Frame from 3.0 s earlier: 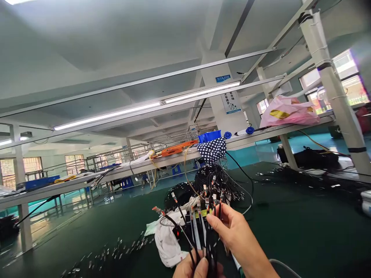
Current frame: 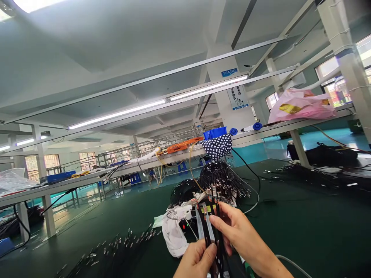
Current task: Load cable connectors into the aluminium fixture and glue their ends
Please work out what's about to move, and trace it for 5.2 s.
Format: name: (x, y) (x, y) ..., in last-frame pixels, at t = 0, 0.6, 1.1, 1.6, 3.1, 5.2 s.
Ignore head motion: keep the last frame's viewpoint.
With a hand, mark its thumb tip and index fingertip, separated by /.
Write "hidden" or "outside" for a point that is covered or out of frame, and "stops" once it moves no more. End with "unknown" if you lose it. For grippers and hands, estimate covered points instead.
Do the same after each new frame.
bundle of black cables with metal connectors: (213, 241) (216, 244) (218, 240) (220, 244) (223, 251) (223, 247)
left hand: (221, 244)/(230, 257) (215, 235)/(224, 255) (220, 244)/(231, 261) (229, 262)/(235, 270) (210, 211)/(216, 194) unknown
right hand: (207, 215)/(208, 218) (207, 226)/(208, 229) (209, 215)/(207, 219) (209, 216)/(204, 215) (208, 223)/(209, 236) (212, 211)/(212, 222)

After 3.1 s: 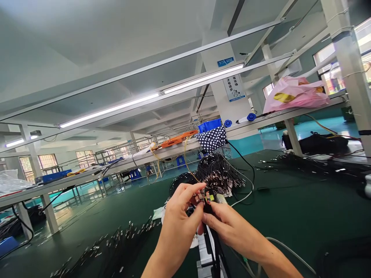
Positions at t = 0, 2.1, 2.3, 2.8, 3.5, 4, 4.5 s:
bundle of black cables with metal connectors: (213, 238) (214, 234) (213, 239) (213, 243) (215, 249) (226, 234) (234, 266)
right hand: (199, 213)/(201, 226) (203, 202)/(204, 212) (199, 209)/(202, 219) (200, 205)/(202, 215) (206, 199)/(206, 211) (228, 194)/(229, 197) (227, 224)/(223, 228)

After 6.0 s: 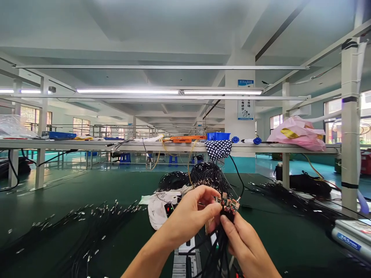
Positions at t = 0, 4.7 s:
bundle of black cables with metal connectors: (220, 246) outside
left hand: (224, 209)/(221, 204) (89, 238)/(97, 231)

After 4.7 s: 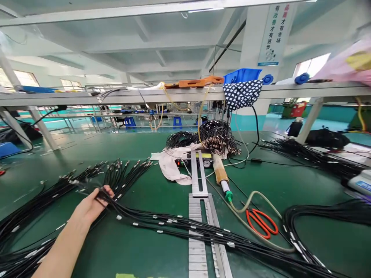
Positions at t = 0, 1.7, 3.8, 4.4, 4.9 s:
bundle of black cables with metal connectors: (168, 225) (140, 197) (135, 201) (134, 200) (137, 198)
left hand: (103, 189)/(107, 184) (175, 203)/(175, 207) (153, 208)/(155, 202) (151, 206)/(152, 203) (157, 197)/(152, 202)

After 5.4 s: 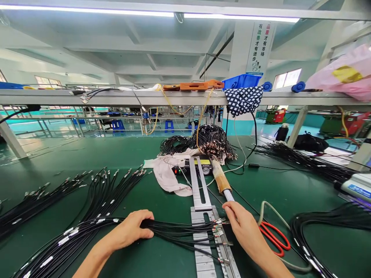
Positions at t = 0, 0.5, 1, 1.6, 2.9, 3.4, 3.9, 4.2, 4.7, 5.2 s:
bundle of black cables with metal connectors: (132, 225) (112, 216) (113, 227) (119, 225) hidden (124, 223) (121, 223) (121, 223) (126, 222) (127, 223)
left hand: (149, 234)/(150, 230) (133, 224)/(130, 226) (141, 231)/(142, 223) (184, 221)/(186, 222) unknown
right hand: (227, 207)/(223, 211) (228, 204)/(225, 209) (218, 214)/(216, 220) (216, 214)/(212, 218) unknown

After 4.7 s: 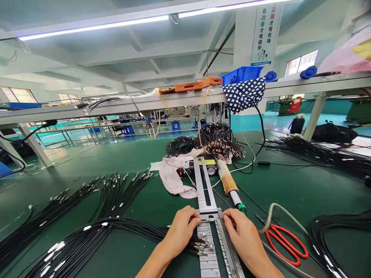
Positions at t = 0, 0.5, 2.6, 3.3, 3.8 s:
bundle of black cables with metal connectors: (131, 225) (132, 226) (121, 231) (128, 226) (130, 226)
left hand: (199, 218)/(200, 224) (203, 219)/(205, 226) (187, 232)/(189, 232) (185, 231)/(186, 237) (194, 223)/(194, 231)

